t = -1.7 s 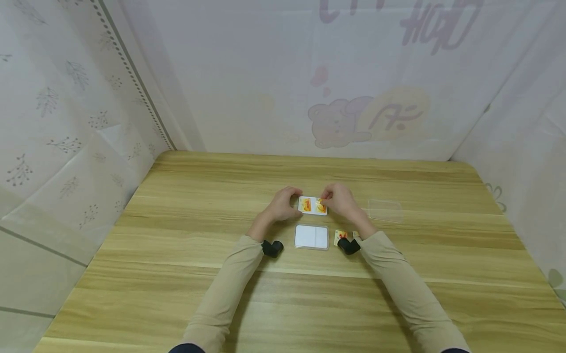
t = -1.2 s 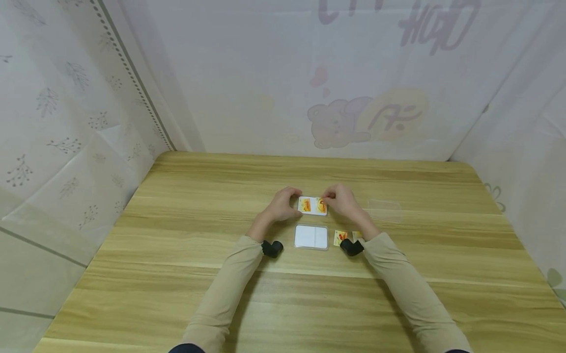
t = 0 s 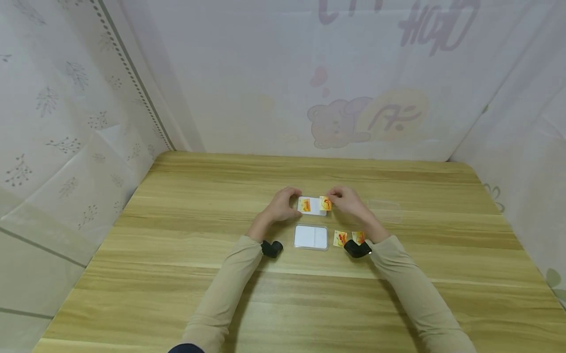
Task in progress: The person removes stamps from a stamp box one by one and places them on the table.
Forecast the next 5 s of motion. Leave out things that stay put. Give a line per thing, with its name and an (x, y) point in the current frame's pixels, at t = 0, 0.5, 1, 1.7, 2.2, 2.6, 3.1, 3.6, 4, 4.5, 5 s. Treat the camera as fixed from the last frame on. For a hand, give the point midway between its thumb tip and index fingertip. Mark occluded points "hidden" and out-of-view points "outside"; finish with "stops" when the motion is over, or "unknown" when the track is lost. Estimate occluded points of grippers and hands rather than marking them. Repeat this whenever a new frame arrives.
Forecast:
yellow and red stamp: (325, 203) (333, 203) (339, 203) (349, 203) (354, 206) stops
right hand: (321, 198) (329, 197) (335, 197) (345, 198) (351, 201) (352, 203) (350, 203) (350, 204) (350, 202) (344, 199) (338, 198)

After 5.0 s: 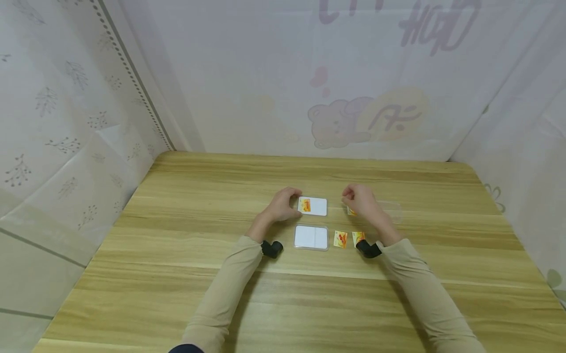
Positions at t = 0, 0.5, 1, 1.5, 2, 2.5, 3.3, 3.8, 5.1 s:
right hand: (338, 199) (328, 198) (317, 198) (307, 199) (302, 200) (300, 200) (300, 202) (303, 201) (312, 197)

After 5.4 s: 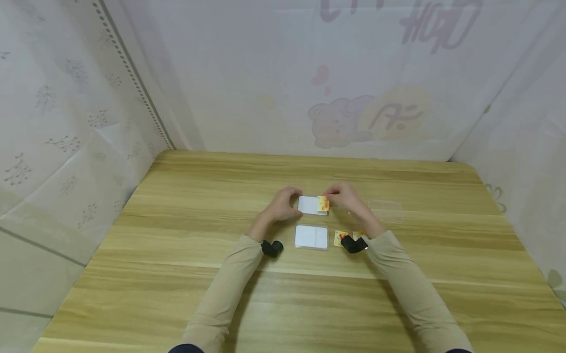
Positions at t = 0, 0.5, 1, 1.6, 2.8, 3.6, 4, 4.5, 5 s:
yellow and red stamp: (323, 203) (334, 203) (338, 206) stops
left hand: (295, 204) (295, 204) (296, 204) (296, 204) (297, 202) (319, 197) (335, 198) (353, 201) (367, 202)
right hand: (319, 197) (329, 196) (334, 199) (335, 201) (339, 195) (360, 197) (370, 199) (380, 202) (387, 204)

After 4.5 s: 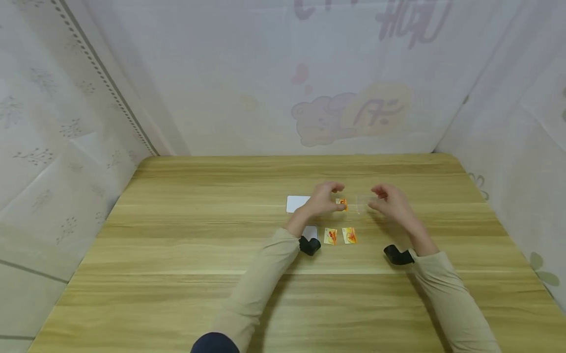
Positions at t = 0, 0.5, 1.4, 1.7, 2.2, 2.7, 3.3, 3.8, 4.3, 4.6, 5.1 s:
clear plastic box lid: (369, 205) (369, 205) (371, 206) (371, 206) (373, 204) (370, 201) (364, 198) (353, 196) (344, 195) (340, 195) (332, 194)
left hand: (339, 198) (354, 198) (357, 201) (356, 202) (357, 201) (357, 198) (350, 194) (340, 193) (329, 192) (326, 193) (317, 192)
right hand: (366, 197) (372, 200) (377, 204) (376, 204) (376, 205) (375, 202) (369, 198) (360, 198) (350, 197) (345, 197) (338, 196)

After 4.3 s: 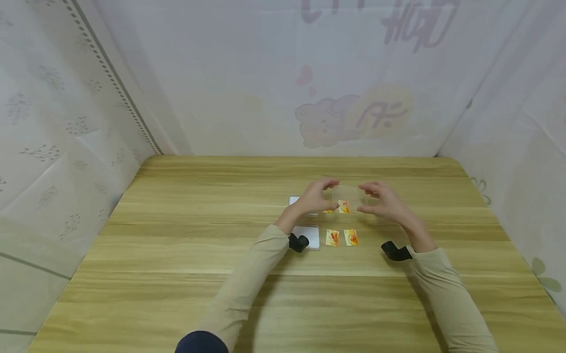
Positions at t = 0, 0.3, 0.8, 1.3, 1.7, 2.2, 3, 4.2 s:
clear plastic box lid: (348, 196) (344, 196) (336, 195) (326, 195) (317, 196) (310, 198) (304, 203) (302, 204)
left hand: (332, 194) (329, 195) (320, 194) (310, 194) (301, 195) (295, 197) (287, 201) (286, 205)
right hand: (353, 199) (348, 199) (341, 198) (329, 197) (320, 198) (314, 199) (306, 203) (304, 208)

